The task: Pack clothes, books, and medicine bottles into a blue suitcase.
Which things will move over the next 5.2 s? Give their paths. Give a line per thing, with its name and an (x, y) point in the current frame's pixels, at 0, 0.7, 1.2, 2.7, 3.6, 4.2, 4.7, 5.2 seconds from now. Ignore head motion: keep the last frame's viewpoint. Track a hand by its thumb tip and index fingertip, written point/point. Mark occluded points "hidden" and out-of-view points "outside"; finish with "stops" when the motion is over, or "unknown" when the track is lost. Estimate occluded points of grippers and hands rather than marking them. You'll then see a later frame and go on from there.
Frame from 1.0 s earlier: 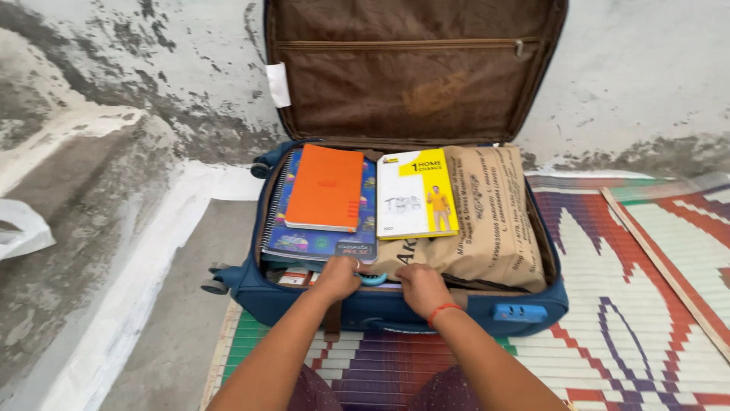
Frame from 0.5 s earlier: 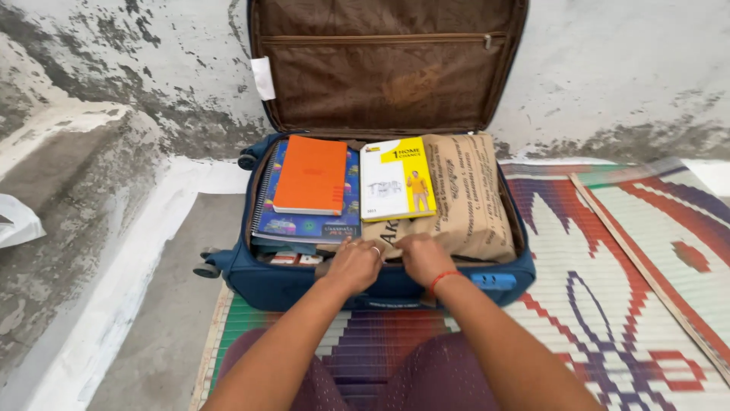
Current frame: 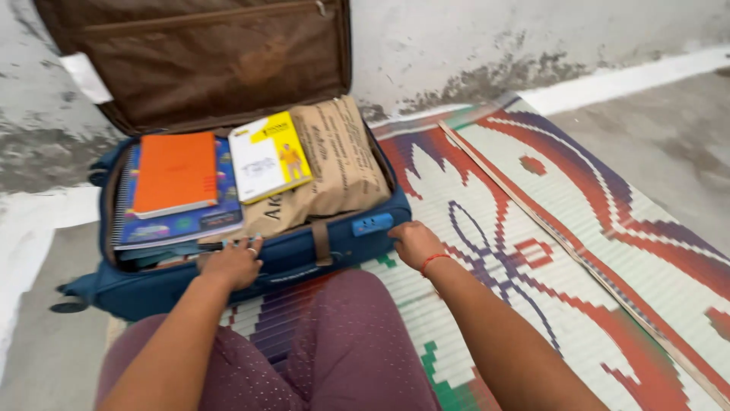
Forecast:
cream hair claw clip: hidden hidden hidden (283, 227) (298, 225) stops
left hand: (260, 263)/(258, 238) (382, 260)/(396, 238) (419, 264)/(434, 235) (278, 227)/(276, 223) (294, 225)/(293, 225) (270, 185)/(265, 195) (261, 170)/(236, 159) (269, 181)/(248, 166)
right hand: (401, 243)/(392, 235) (442, 300)/(429, 282) (428, 258)/(431, 251) (290, 253)/(297, 235) (295, 252)/(311, 230) (292, 149)/(295, 132) (286, 149)/(298, 126) (332, 221)/(345, 212)

